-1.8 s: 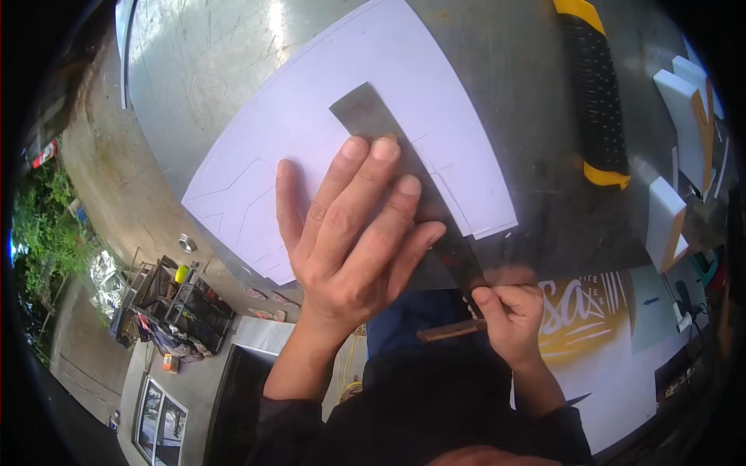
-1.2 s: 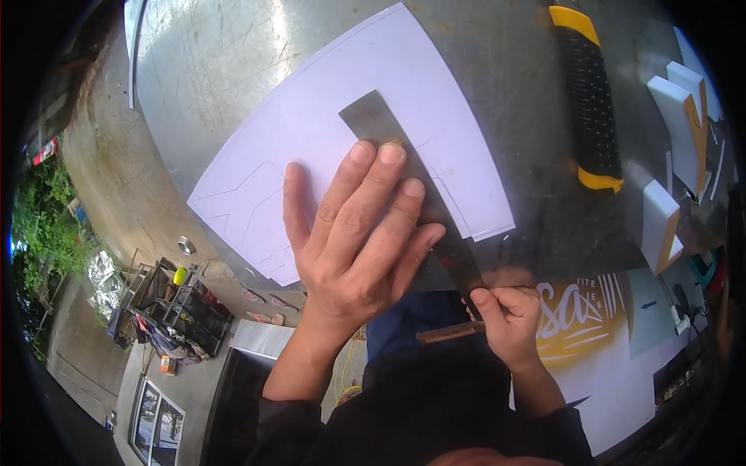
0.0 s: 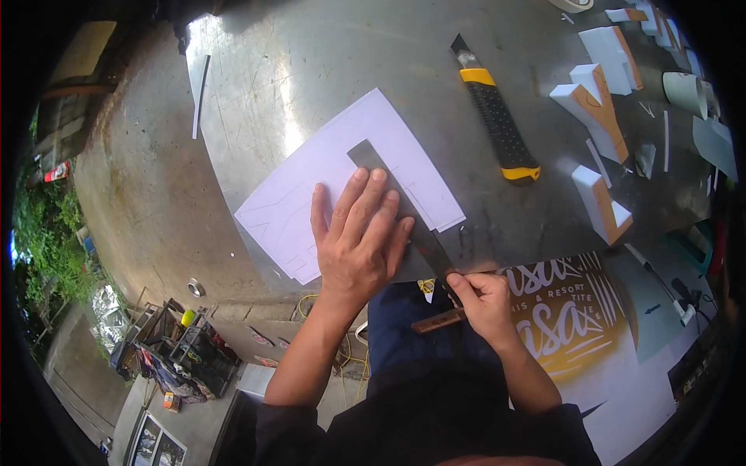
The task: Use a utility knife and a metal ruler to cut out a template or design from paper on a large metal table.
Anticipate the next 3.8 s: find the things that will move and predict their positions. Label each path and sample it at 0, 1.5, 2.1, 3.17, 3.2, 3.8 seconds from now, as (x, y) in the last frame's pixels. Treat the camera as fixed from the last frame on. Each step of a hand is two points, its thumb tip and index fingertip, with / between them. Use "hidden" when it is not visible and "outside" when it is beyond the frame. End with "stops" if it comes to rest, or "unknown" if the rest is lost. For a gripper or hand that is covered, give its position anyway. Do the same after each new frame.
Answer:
metal try square ruler: (421, 235) (417, 226) (407, 222) (412, 228) stops
left hand: (401, 220)/(394, 195) (391, 192)/(381, 173) (382, 195)/(371, 177) (385, 195)/(372, 179) stops
right hand: (452, 273)/(455, 288) (472, 241)/(490, 218) (450, 222)/(474, 185) (447, 203)/(464, 179) (449, 201)/(466, 177) (443, 204)/(457, 180)

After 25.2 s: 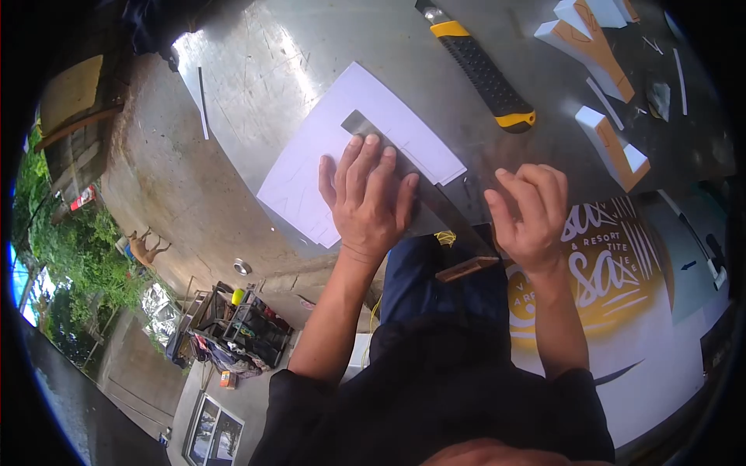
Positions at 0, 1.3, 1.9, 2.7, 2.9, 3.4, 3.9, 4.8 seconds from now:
metal try square ruler: (430, 197) (417, 192) (421, 195) (424, 185) (428, 182) (426, 166) (421, 176) (423, 190)
left hand: (406, 176)/(389, 151) (407, 187)/(386, 158) (404, 184)/(386, 154) (398, 161)/(374, 127) (394, 157)/(376, 125) (405, 151)/(387, 125) (386, 151)/(375, 133) (401, 168)/(384, 149)
right hand: (489, 192)/(500, 171) (454, 231)/(465, 214) (466, 97)/(490, 48) (385, 202)/(385, 167) (396, 195)/(396, 157) (405, 179)/(404, 132) (397, 193)/(392, 148) (468, 89)/(491, 48)

